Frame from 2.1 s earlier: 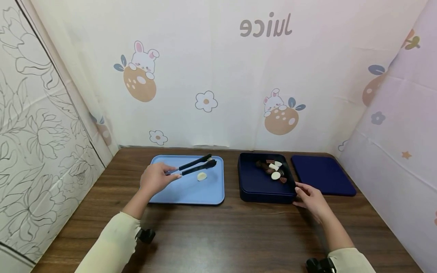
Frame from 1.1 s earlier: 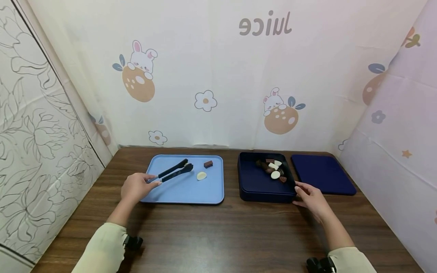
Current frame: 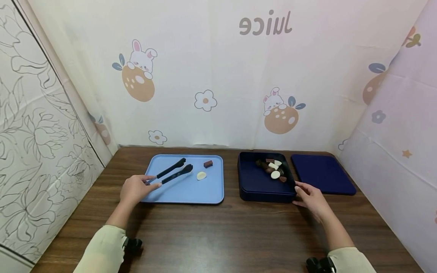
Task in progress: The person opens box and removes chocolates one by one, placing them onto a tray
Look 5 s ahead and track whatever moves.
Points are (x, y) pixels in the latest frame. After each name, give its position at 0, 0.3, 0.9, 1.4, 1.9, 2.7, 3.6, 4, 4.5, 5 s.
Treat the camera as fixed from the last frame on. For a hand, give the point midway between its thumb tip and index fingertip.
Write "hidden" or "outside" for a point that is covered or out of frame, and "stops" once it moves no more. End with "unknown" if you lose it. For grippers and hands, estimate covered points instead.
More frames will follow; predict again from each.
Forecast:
black tongs: (169, 173) (174, 172) (186, 171) (199, 172) (212, 175) (240, 177) (250, 171) (254, 171) (258, 175) (258, 175)
left hand: (163, 182) (168, 181) (180, 180) (193, 180) (208, 182) (234, 183) (245, 174) (249, 174) (254, 177) (254, 177)

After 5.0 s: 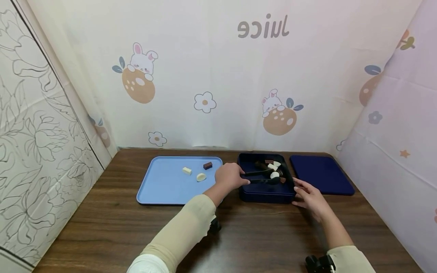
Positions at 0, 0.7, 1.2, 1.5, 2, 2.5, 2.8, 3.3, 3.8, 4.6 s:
black tongs: (258, 177) (259, 177) (259, 176) (259, 175) (259, 175) (258, 175) (257, 174) (257, 174) (255, 172) (243, 168)
white oval chocolate: (274, 175) (274, 175) (274, 175) (275, 175) (275, 174) (276, 173) (276, 172) (276, 171) (276, 168) (267, 162)
left hand: (254, 180) (257, 180) (258, 179) (257, 178) (258, 177) (257, 177) (257, 177) (256, 176) (253, 175) (240, 172)

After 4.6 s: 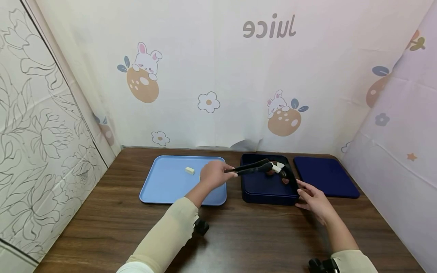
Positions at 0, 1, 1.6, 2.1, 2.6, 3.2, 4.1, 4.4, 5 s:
black tongs: (247, 169) (224, 167) (208, 170) (200, 179) (195, 187) (194, 192) (198, 185) (205, 185) (224, 182)
white oval chocolate: (271, 163) (248, 159) (231, 161) (222, 170) (217, 180) (216, 189) stops
left hand: (243, 173) (218, 173) (201, 178) (192, 186) (188, 194) (187, 198) (192, 192) (200, 191) (218, 188)

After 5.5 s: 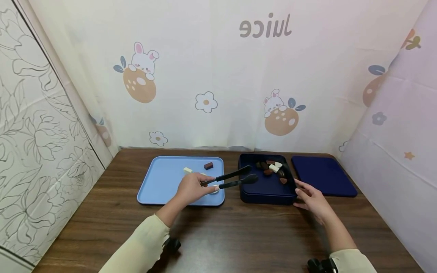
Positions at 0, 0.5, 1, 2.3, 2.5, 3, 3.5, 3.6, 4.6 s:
black tongs: (229, 180) (239, 177) (247, 174) (254, 172) stops
left hand: (224, 185) (234, 180) (242, 177) (251, 174) (252, 174) (255, 175) (256, 176) (256, 176) (253, 174)

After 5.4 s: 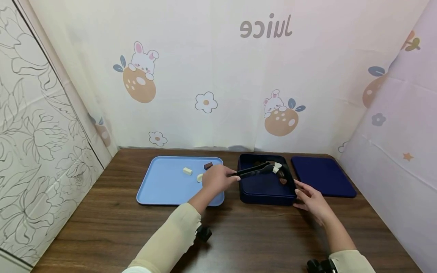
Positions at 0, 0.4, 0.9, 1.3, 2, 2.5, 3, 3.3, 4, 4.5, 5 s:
black tongs: (248, 171) (242, 170) (231, 169) (219, 169) (196, 172) (181, 172) (170, 172) (164, 175) (162, 178) (161, 178) (168, 177)
left hand: (245, 176) (238, 176) (226, 176) (213, 177) (190, 179) (175, 181) (163, 182) (158, 185) (155, 188) (155, 189) (161, 188)

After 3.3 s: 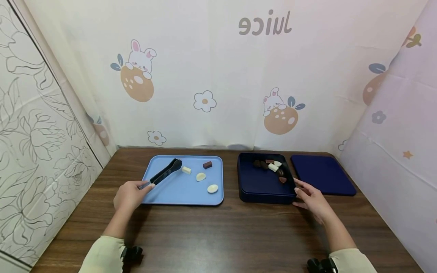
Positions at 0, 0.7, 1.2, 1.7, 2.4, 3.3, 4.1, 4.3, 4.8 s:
black tongs: (163, 174) (160, 178) (160, 177) (167, 176) (184, 177) (210, 179) (240, 177) (247, 174) (256, 170)
left hand: (157, 184) (154, 188) (154, 188) (160, 187) (179, 188) (208, 187) (236, 182) (242, 179) (252, 172)

